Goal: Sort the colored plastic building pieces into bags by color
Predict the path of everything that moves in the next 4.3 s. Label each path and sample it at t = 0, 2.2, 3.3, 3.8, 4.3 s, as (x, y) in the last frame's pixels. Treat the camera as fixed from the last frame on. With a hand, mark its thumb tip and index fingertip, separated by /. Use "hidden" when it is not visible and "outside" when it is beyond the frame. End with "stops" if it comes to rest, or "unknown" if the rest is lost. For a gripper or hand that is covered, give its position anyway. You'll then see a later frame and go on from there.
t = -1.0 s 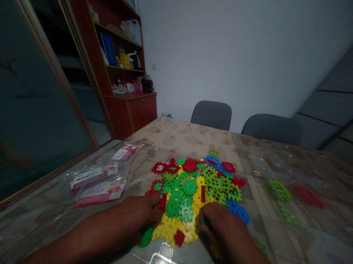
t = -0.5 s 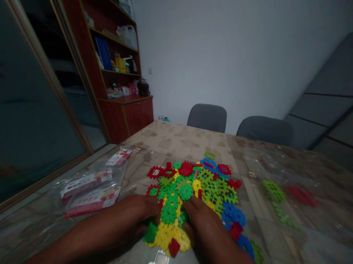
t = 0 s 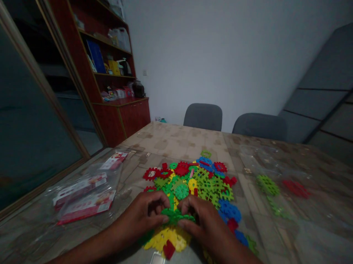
bunch of large green gear pieces: (178, 216) (331, 260) stops
left hand: (167, 221)/(165, 215) (149, 235)/(168, 194) outside/(180, 243) (182, 242)/(182, 232) (183, 242)/(183, 241)
right hand: (183, 226)/(183, 219) (209, 251)/(196, 226) (188, 255)/(190, 237) (199, 230)/(196, 217) (200, 215)/(196, 211)

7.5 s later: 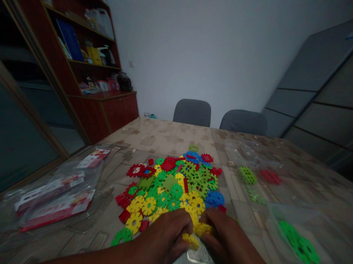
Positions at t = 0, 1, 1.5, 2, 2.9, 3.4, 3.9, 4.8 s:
bunch of small yellow gear pieces: (196, 235) (241, 170) (233, 152) stops
left hand: (184, 248)/(185, 240) (181, 211)/(190, 205) (177, 201)/(185, 200) (174, 188)/(180, 187) (163, 166)/(167, 167) (143, 187)/(153, 168) (164, 205)/(177, 178) (156, 195)/(169, 184)
right hand: (207, 238)/(202, 229) (241, 172)/(237, 168) (245, 147)/(246, 145) (253, 157)/(254, 155) (290, 173)/(294, 182) (259, 165)/(255, 163) (198, 189)/(188, 173) (199, 194)/(188, 187)

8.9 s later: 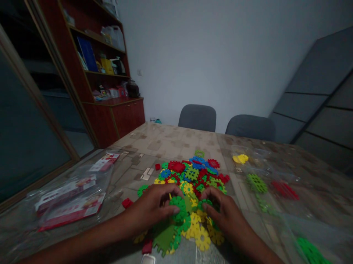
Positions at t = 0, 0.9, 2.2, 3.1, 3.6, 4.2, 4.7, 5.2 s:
bunch of small green gear pieces: (178, 208) (185, 197) (185, 198) (277, 153) (262, 161) stops
left hand: (177, 210)/(181, 204) (183, 199)/(186, 198) (186, 202)/(186, 195) (181, 189)/(185, 184) (146, 205)/(158, 190) (162, 237)/(186, 200) (171, 201)/(179, 197) (160, 222)/(170, 205)
right hand: (205, 205)/(203, 204) (204, 209)/(199, 205) (206, 221)/(205, 216) (274, 153)/(275, 154) (236, 184)/(230, 177) (194, 229)/(185, 198) (199, 204)/(190, 192) (192, 218)/(180, 204)

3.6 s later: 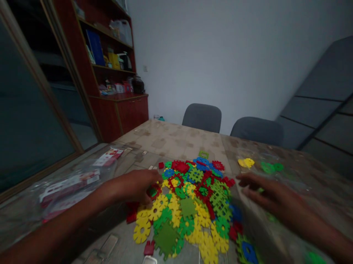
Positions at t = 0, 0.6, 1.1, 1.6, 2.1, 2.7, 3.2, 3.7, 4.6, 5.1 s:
bunch of large yellow gear pieces: hidden hidden hidden hidden hidden (208, 247) (208, 255) (207, 258) (202, 227) (202, 253)
pile of multicolored building pieces: (188, 204) (188, 204) (188, 203) (188, 204) (188, 204) (189, 203) (189, 201) (189, 201) (193, 195) (193, 195)
left hand: (149, 204)/(162, 189) (164, 238)/(190, 202) (175, 202)/(183, 198) (162, 223)/(173, 206) (163, 229)/(175, 208) (173, 200)/(177, 200) (171, 218)/(176, 214) (164, 202)/(171, 204) (181, 252)/(190, 235) unknown
right hand: (243, 190)/(237, 182) (197, 232)/(189, 200) (203, 207)/(193, 194) (195, 221)/(183, 205) (206, 244)/(198, 219) (216, 228)/(204, 212) (222, 258)/(205, 247) outside/(203, 249) (211, 241)/(199, 231) (216, 263)/(200, 251)

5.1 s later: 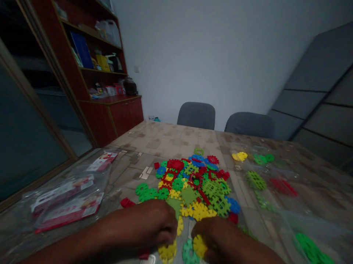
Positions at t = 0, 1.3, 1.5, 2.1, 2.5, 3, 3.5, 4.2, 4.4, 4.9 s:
bunch of large yellow gear pieces: (200, 246) (197, 239) (198, 239) (191, 218) (235, 177) (261, 154) (244, 163) stops
right hand: (212, 254)/(197, 244) (204, 238)/(196, 230) (206, 257)/(193, 228) (190, 230)/(188, 220) (231, 176)/(229, 174) (256, 150)/(257, 152) (244, 159)/(239, 159) (204, 217)/(199, 220) unknown

